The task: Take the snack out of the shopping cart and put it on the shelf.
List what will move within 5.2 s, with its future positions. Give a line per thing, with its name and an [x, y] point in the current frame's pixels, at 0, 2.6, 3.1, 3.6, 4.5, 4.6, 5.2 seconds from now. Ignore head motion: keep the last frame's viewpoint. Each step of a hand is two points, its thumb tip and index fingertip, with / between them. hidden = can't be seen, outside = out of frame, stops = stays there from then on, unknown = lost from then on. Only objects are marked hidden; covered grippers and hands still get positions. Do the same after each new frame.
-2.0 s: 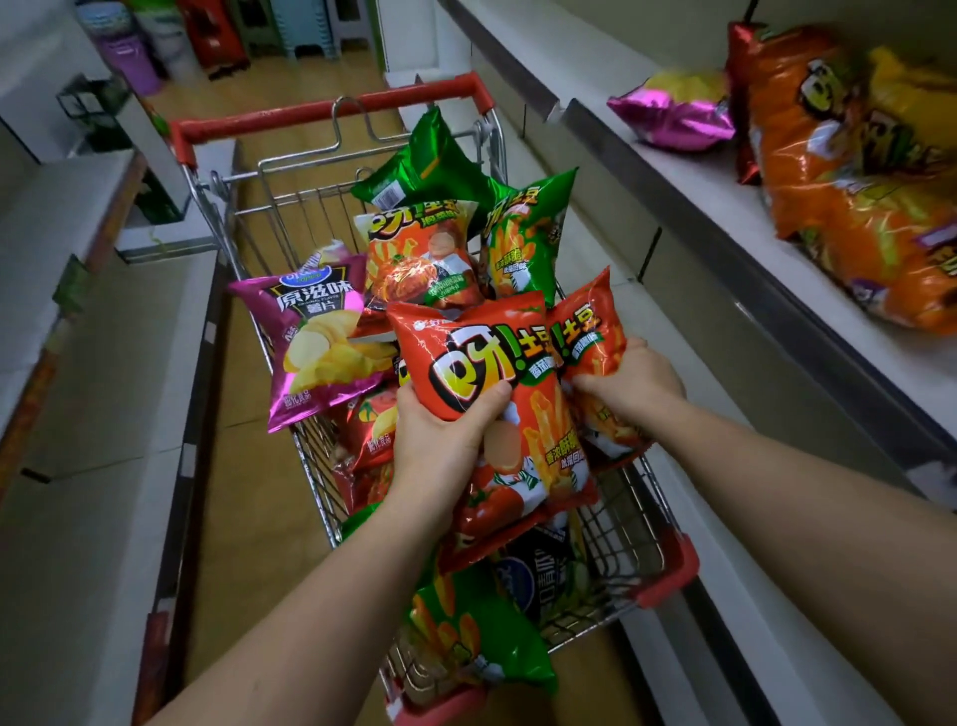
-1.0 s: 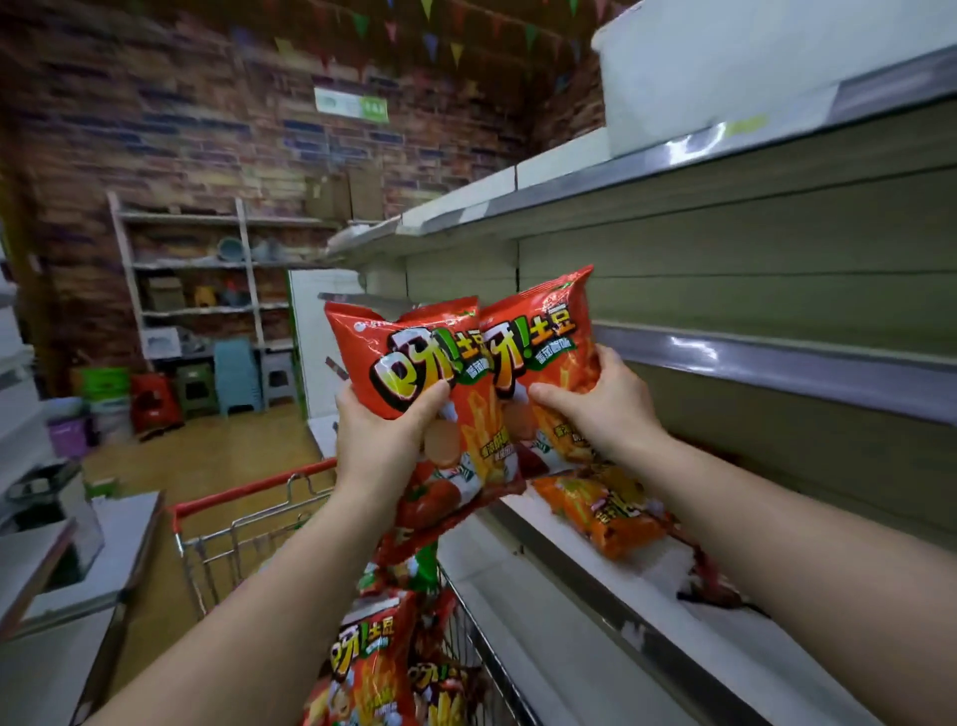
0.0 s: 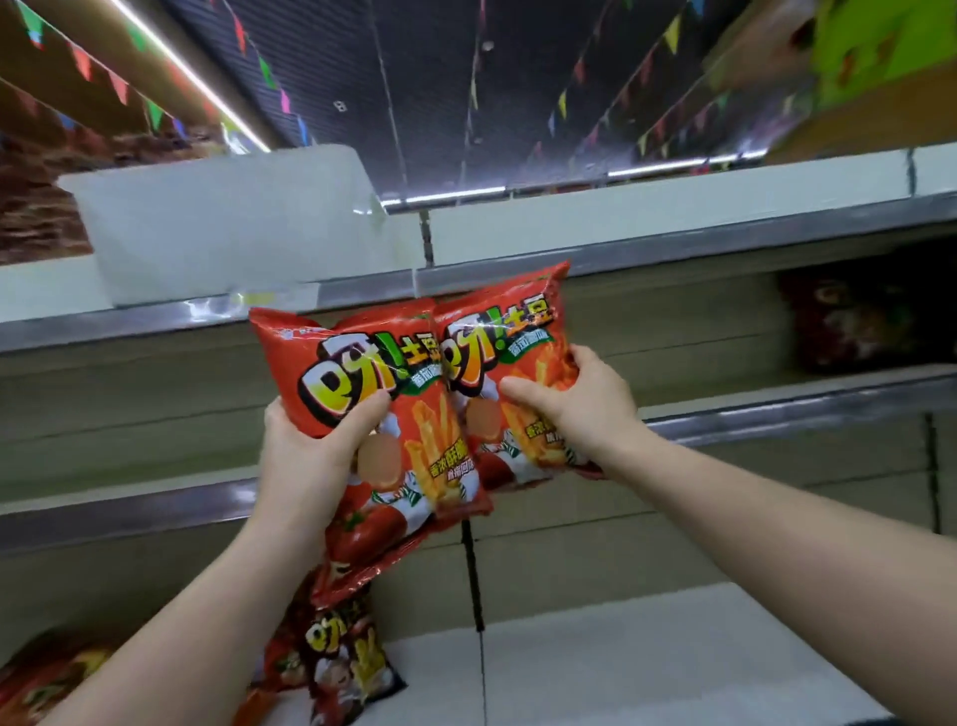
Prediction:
red tomato snack bag: [380, 434] [912, 333] [936, 317] [945, 318] hidden hidden hidden
red tomato snack bag: [505, 374] [915, 307] [866, 277] [866, 277] hidden hidden hidden
left hand: [394, 392]/[343, 377] [921, 288]/[894, 310] [916, 287]/[894, 313] outside/[898, 313] [727, 370]/[727, 362] [690, 400]/[684, 389] outside
right hand: [499, 376]/[536, 349] [879, 293]/[871, 300] outside outside [786, 375]/[754, 356] [746, 400]/[712, 382] outside

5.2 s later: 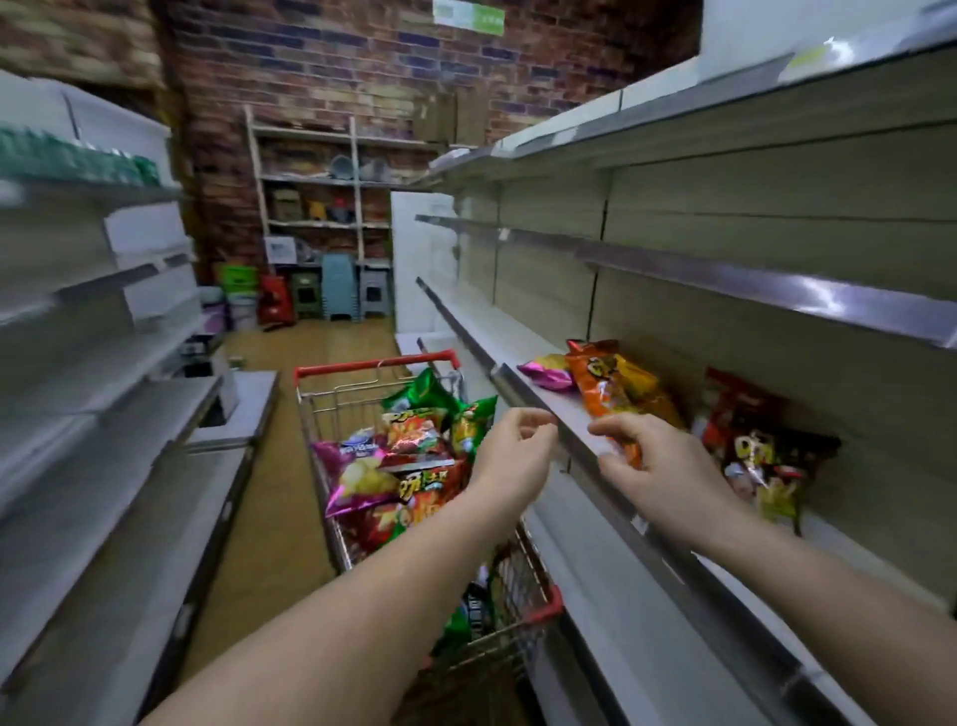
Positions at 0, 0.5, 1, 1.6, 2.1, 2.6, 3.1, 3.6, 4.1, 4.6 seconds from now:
red tomato snack bag: [431, 491] [431, 491] [431, 491] [431, 514] [474, 511] [435, 456] [371, 477] [392, 422] [449, 330] [510, 241]
white-topped orange snack bag: [416, 434] [416, 434] [416, 434] [416, 434] [416, 434] [425, 459] [435, 484] [454, 424] [527, 338] [617, 257]
left hand: [550, 420]/[554, 416] [419, 493]/[419, 493] [415, 492]/[406, 495] [422, 490]/[398, 493] [471, 481]/[462, 502] [443, 443]/[416, 441] [375, 460]/[356, 466] [399, 406]/[378, 406] [454, 312]/[431, 304] [513, 214]/[503, 204]
right hand: [598, 444]/[579, 412] [481, 501]/[474, 486] [450, 501]/[450, 496] [422, 491]/[448, 501] [470, 487]/[469, 508] [459, 430]/[453, 449] [413, 467]/[448, 469] [427, 408]/[462, 419] [501, 320]/[528, 327] [594, 228]/[638, 233]

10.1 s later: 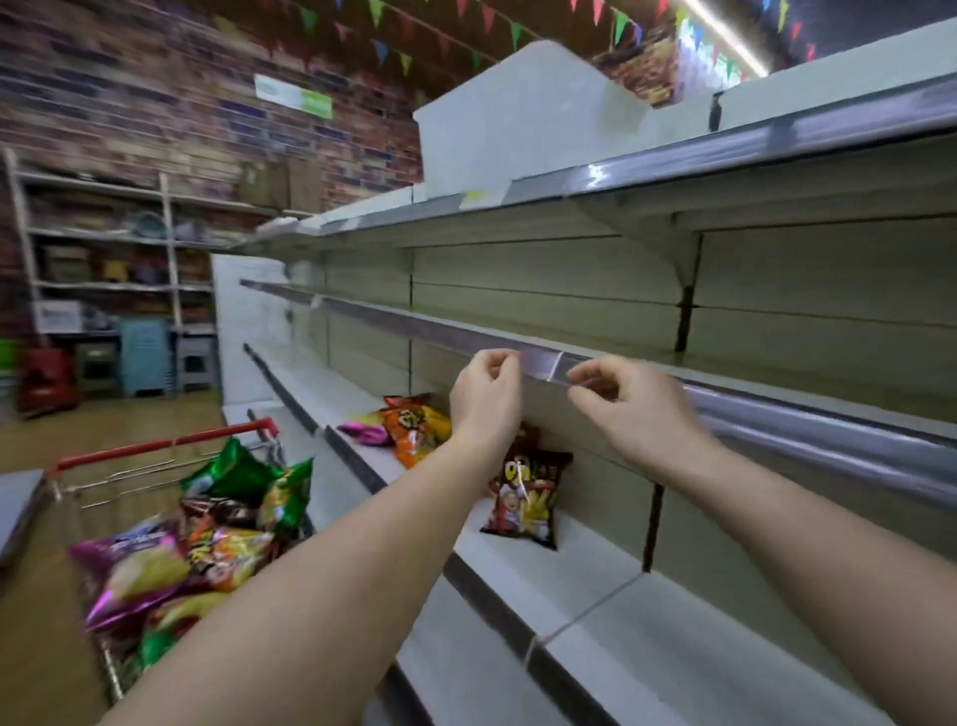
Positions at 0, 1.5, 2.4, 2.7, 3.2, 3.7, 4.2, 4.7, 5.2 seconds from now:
green potato stick bag: hidden [178, 689] [191, 627] [195, 616] [211, 601] [221, 563] [205, 460] [171, 363] [180, 299]
dark brown snack bag: hidden [239, 555] [239, 555] [257, 580] [272, 596] [283, 571] [269, 458] [258, 363] [274, 309]
left hand: [513, 353]/[524, 360] [131, 685]/[110, 690] [199, 592]/[159, 637] [208, 590]/[178, 612] [233, 574]/[191, 601] [237, 535]/[189, 551] [222, 440]/[187, 451] [190, 340]/[147, 344] [186, 284]/[172, 278]
right hand: [568, 384]/[556, 372] [182, 660]/[190, 648] [201, 611]/[197, 619] [269, 586]/[275, 590] [269, 603]/[285, 631] [267, 583]/[291, 593] [249, 463]/[283, 458] [234, 356]/[276, 345] [256, 296]/[300, 287]

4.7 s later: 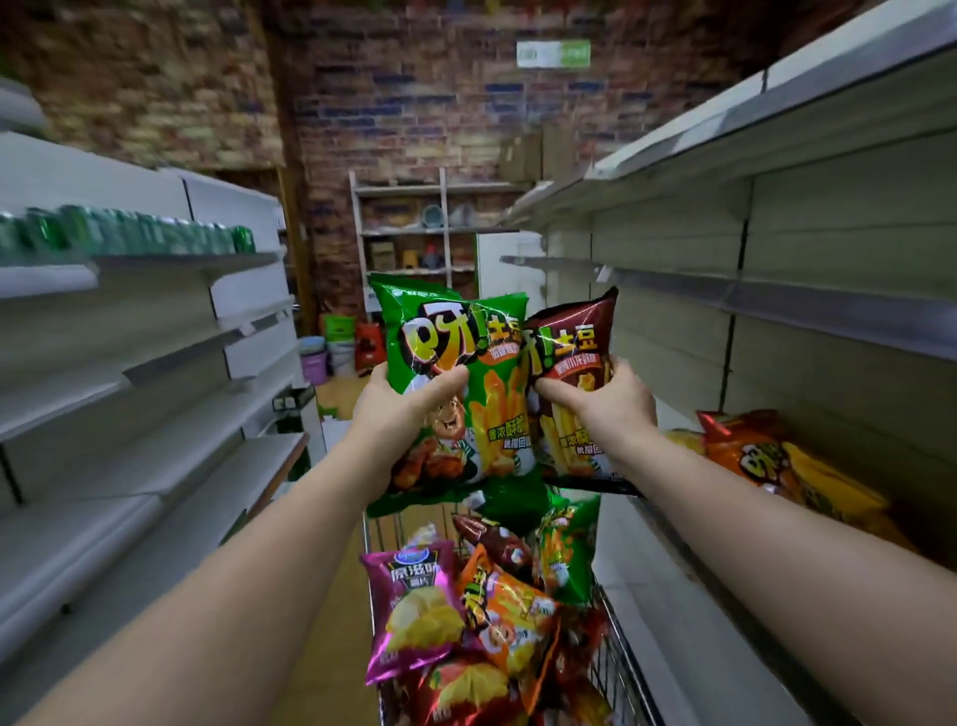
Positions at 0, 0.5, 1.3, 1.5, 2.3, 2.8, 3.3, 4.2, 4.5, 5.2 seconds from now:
green potato stick bag: [453, 392] [489, 292] outside hidden hidden hidden hidden hidden hidden hidden
dark brown snack bag: [576, 392] [612, 294] hidden hidden hidden hidden hidden hidden hidden hidden
left hand: [483, 360]/[425, 354] [477, 258]/[456, 251] unknown
right hand: [537, 376]/[590, 353] [582, 272]/[652, 247] unknown

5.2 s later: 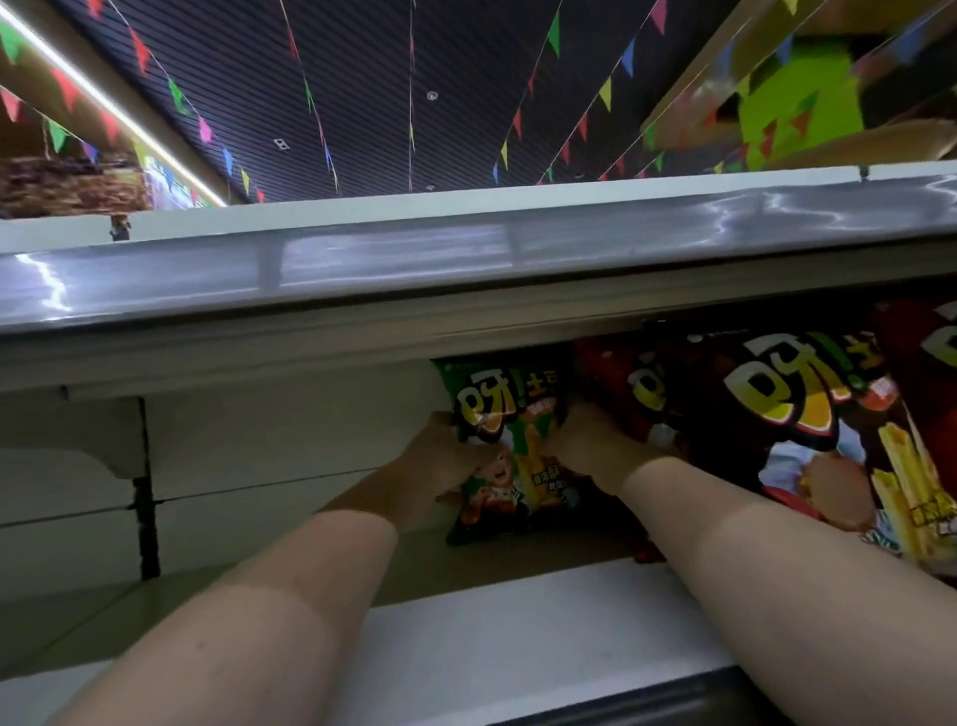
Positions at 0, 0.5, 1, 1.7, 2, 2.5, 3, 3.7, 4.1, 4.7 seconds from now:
green potato stick bag: [511, 442] [512, 440] [486, 434] [486, 434] hidden hidden hidden hidden hidden hidden
left hand: [504, 445]/[464, 421] [505, 442]/[498, 441] [442, 449]/[418, 425] unknown
right hand: [534, 438]/[550, 416] [548, 430]/[544, 445] [514, 459]/[516, 461] unknown

